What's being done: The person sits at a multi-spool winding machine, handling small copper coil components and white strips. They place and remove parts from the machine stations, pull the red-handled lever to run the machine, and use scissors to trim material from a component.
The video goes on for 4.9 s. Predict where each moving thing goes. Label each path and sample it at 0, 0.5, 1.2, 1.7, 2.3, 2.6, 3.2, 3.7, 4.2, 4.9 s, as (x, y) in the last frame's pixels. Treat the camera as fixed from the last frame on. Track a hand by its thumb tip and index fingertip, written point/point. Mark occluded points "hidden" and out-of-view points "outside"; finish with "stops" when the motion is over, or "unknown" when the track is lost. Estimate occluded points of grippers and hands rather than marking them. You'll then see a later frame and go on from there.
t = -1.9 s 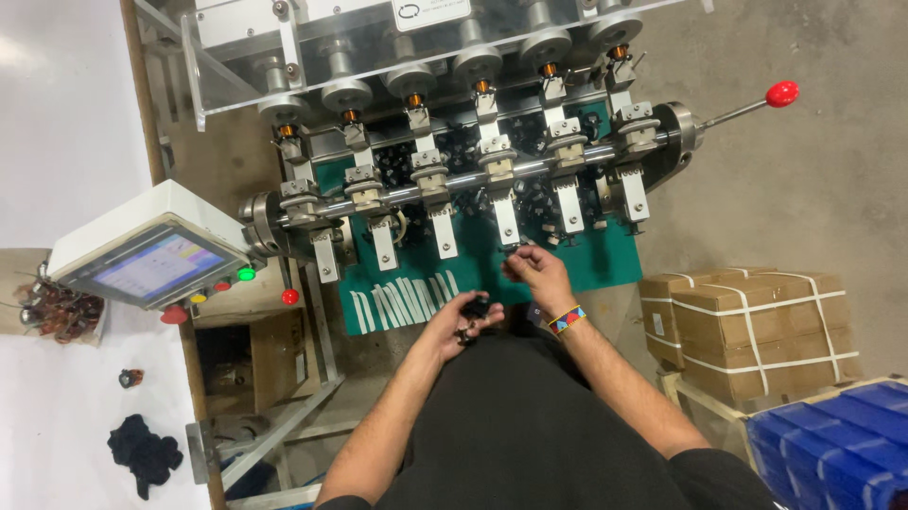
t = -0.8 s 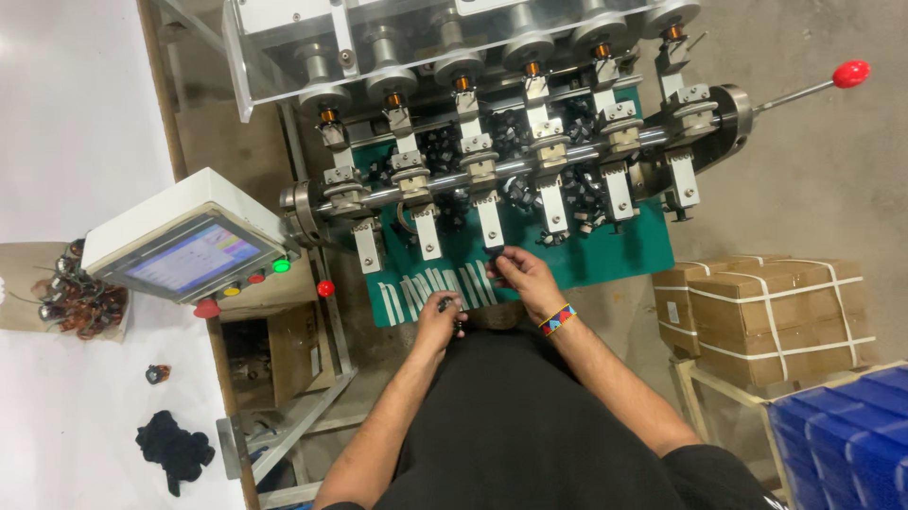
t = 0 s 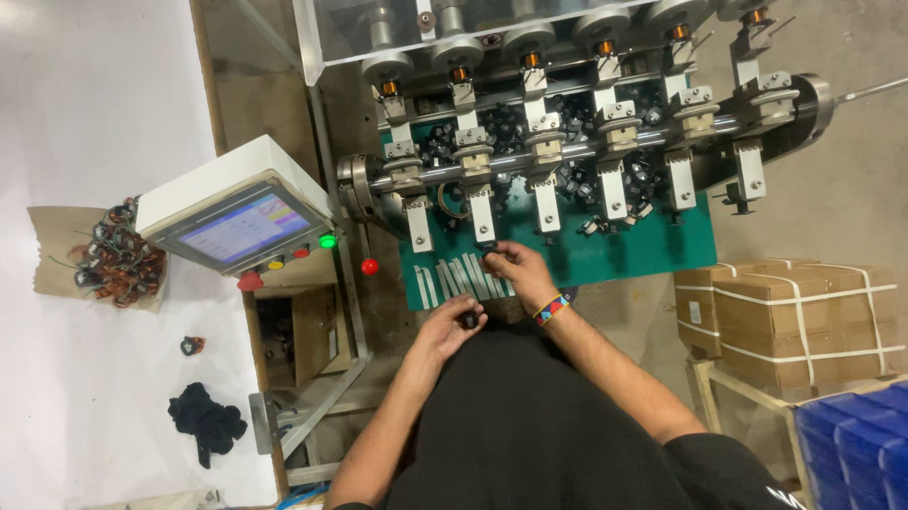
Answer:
black plastic bobbin: (467, 320) (449, 297) (422, 261) (416, 257) stops
white-taped black coils: hidden hidden hidden (646, 213) (589, 230) (591, 233) (597, 237) (595, 239) (580, 242) (567, 230)
left hand: (472, 293)/(473, 290) (459, 297)/(459, 257) (454, 333)/(441, 320) (424, 355)/(415, 358) (461, 352)/(452, 353) (478, 355)/(469, 358) (498, 374)/(492, 376) (498, 377)/(490, 384) (503, 383)/(497, 386) (489, 388)/(483, 392)
right hand: (488, 254)/(484, 248) (456, 289)/(450, 289) (427, 254)/(422, 255) (640, 198)/(673, 194) (574, 231)/(602, 200) (583, 234)/(592, 211) (595, 246)/(593, 221) (594, 245)/(588, 224) (577, 256)/(574, 229) (564, 238)/(566, 222)

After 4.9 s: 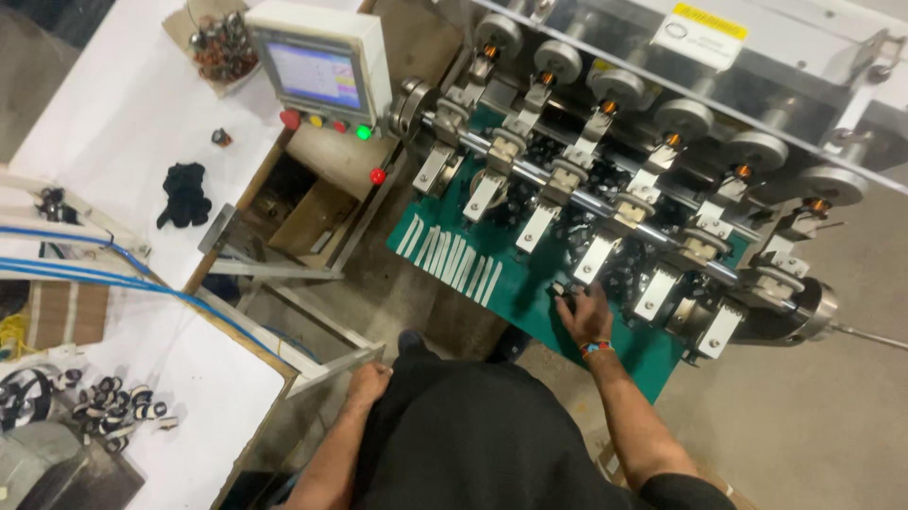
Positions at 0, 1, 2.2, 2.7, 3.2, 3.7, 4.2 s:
white tape roll: (490, 190) (490, 190) (490, 190) (490, 190) (484, 225) (545, 367) (555, 387)
white-taped black coils: (560, 290) (548, 285) (218, 397) (233, 397) (233, 397) hidden hidden
left hand: (401, 361)/(395, 362) (377, 381)/(370, 383) (329, 401)/(332, 395) (360, 384)/(363, 374) (410, 325)/(411, 313) (541, 364)/(539, 356) (591, 333)/(591, 329)
right hand: (552, 294)/(564, 284) (541, 287)/(539, 271) (225, 405)/(208, 400) (403, 253)/(405, 235) (476, 238)/(483, 223) (533, 369)/(540, 364) (569, 370)/(546, 370)

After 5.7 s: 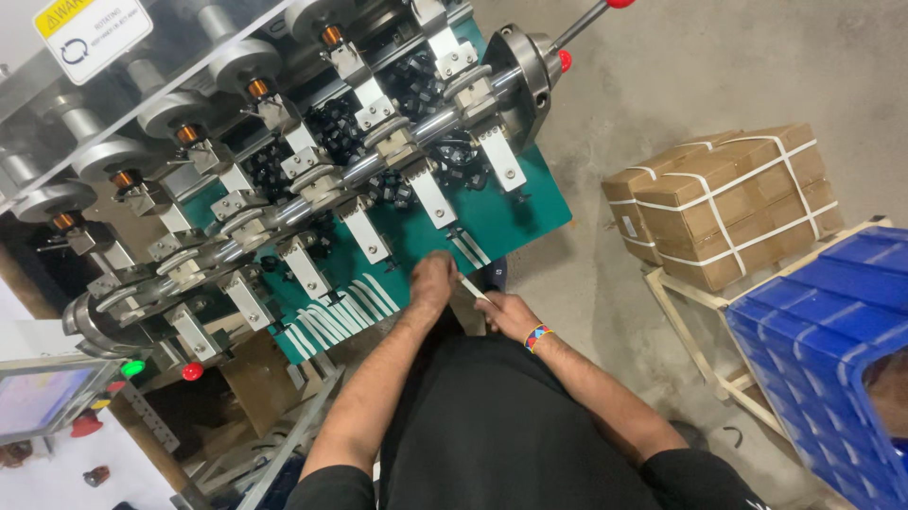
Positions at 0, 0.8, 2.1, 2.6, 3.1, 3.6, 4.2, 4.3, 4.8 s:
white tape roll: (485, 302) (479, 301) (459, 313) (461, 302) (453, 311) (446, 315) (441, 306) stops
white tape strip: (470, 286) (456, 255) stops
white tape strip: hidden (461, 284) (448, 259) stops
white tape strip: hidden hidden (442, 305) (437, 297) (432, 289) (429, 270) stops
white tape strip: hidden hidden hidden hidden hidden hidden hidden (424, 304) (413, 288)
left hand: (466, 268)/(455, 266) (456, 259)/(445, 258) (454, 303)/(436, 287) (423, 244)/(411, 238) (420, 265)/(410, 258) (437, 304)/(423, 288) (407, 279)/(384, 253) (414, 295)/(389, 269) (401, 257)/(394, 253)
right hand: (464, 292)/(463, 301) (464, 293)/(459, 302) (430, 316)/(430, 305) (436, 286)/(444, 301) (433, 295)/(429, 312) (413, 318)/(413, 304) (402, 289)/(413, 300) (400, 310)/(404, 298) (410, 287)/(412, 307)

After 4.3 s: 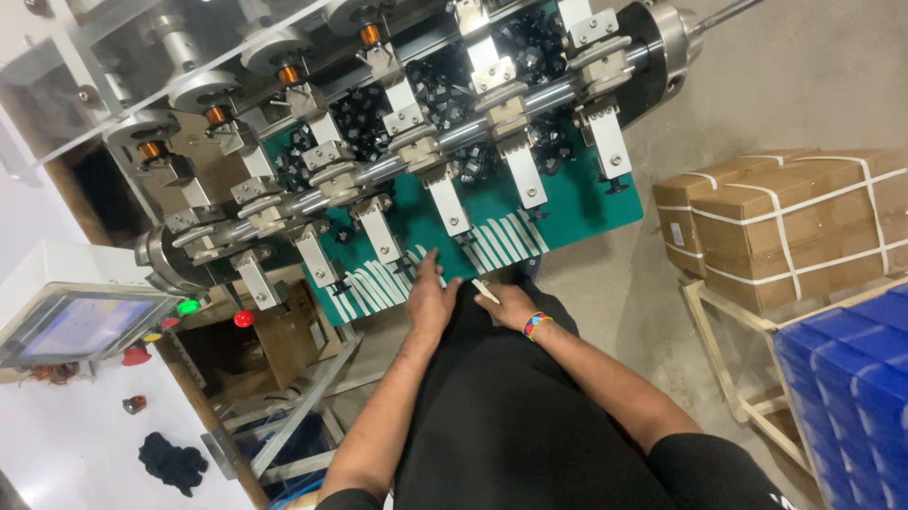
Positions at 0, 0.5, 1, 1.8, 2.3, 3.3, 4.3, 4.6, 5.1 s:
white tape roll: (487, 293) (484, 288) (472, 302) (463, 303) (455, 297) (494, 296) (277, 257) stops
white tape strip: (477, 283) (465, 266) (459, 256) (459, 256) (459, 256) hidden hidden hidden hidden
white tape strip: hidden hidden (463, 292) (450, 262) (450, 262) hidden hidden hidden hidden
white tape strip: hidden hidden hidden (454, 290) (432, 270) hidden hidden hidden hidden
left hand: (467, 274)/(444, 243) (458, 232)/(452, 228) (464, 277)/(454, 274) (448, 268)/(440, 270) (446, 269)/(427, 250) (424, 324)/(418, 318) (446, 334)/(441, 325) (453, 309)/(446, 297) (443, 303)/(431, 285)
right hand: (454, 286)/(457, 275) (465, 265)/(462, 285) (455, 298)/(454, 308) (446, 296)/(444, 310) (428, 297)/(434, 292) (488, 309)/(488, 298) (585, 307)/(592, 306) (598, 302)/(595, 287) (577, 276)/(575, 261)

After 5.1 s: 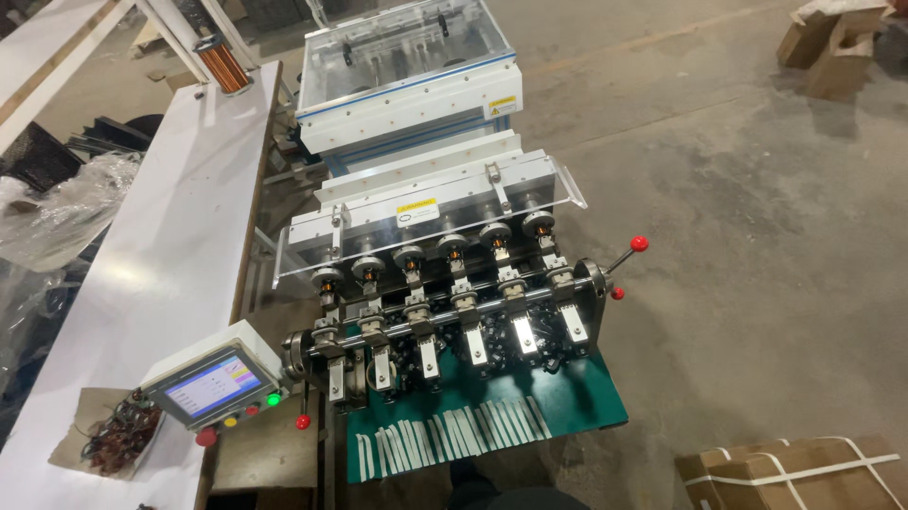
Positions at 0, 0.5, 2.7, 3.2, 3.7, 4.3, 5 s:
left hand: (456, 494)/(448, 479) outside/(442, 505) unknown
right hand: (580, 481)/(582, 477) outside outside (523, 492)/(534, 490) (512, 491)/(528, 493) (505, 473)/(517, 464) (516, 482)/(527, 466)

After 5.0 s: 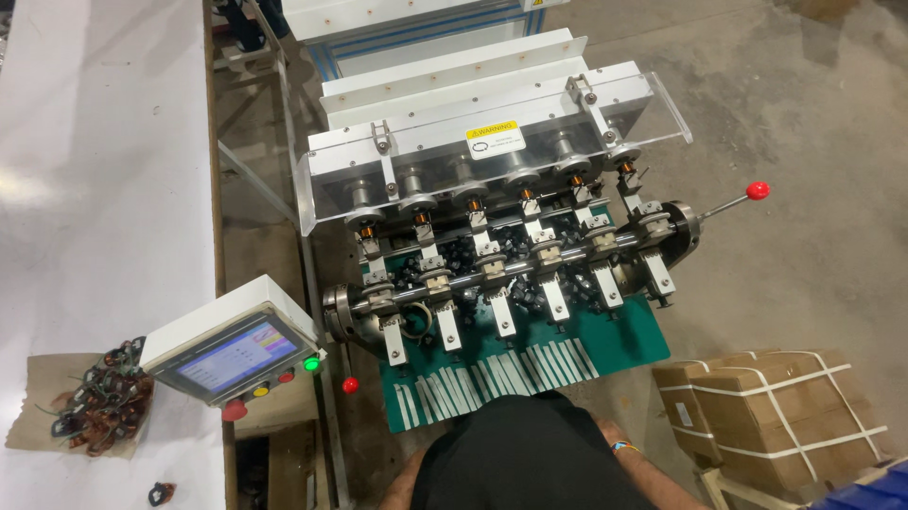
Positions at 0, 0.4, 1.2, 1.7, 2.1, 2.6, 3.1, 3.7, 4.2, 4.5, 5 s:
long red-knob lever: (758, 190) (758, 190) (758, 190) (748, 196) (734, 210) (728, 219) (721, 227) hidden hidden hidden (667, 246)
long red-knob lever: hidden hidden hidden hidden hidden hidden hidden (730, 184) (748, 201) stops
short red-knob lever: (350, 384) (350, 384) (350, 384) (347, 376) (340, 371) (338, 376) (338, 380) (345, 394) (341, 389) (334, 394) (334, 394)
steel shaft with bobbin holder arms: (519, 265) (519, 265) (519, 265) (519, 265) (519, 265) (516, 274) (514, 277) (507, 285) (503, 277) stops
left hand: (439, 467)/(438, 454) (439, 476)/(438, 464) (449, 467)/(450, 458) (335, 342)/(355, 355) (337, 338)/(356, 348) (336, 346)/(354, 360) (336, 353)/(349, 362) (294, 370)/(328, 365) (290, 362)/(324, 358) (405, 401)/(421, 416) (486, 437)/(482, 447)
right hand: (563, 418)/(566, 400) (568, 414)/(570, 401) (624, 404)/(620, 406) (738, 150)/(710, 164) (700, 190)/(704, 191) (701, 186)/(711, 202) (701, 183)/(706, 213) (685, 250)/(668, 266) (661, 229)/(655, 217) (637, 294)/(641, 288) (576, 275)/(571, 251)

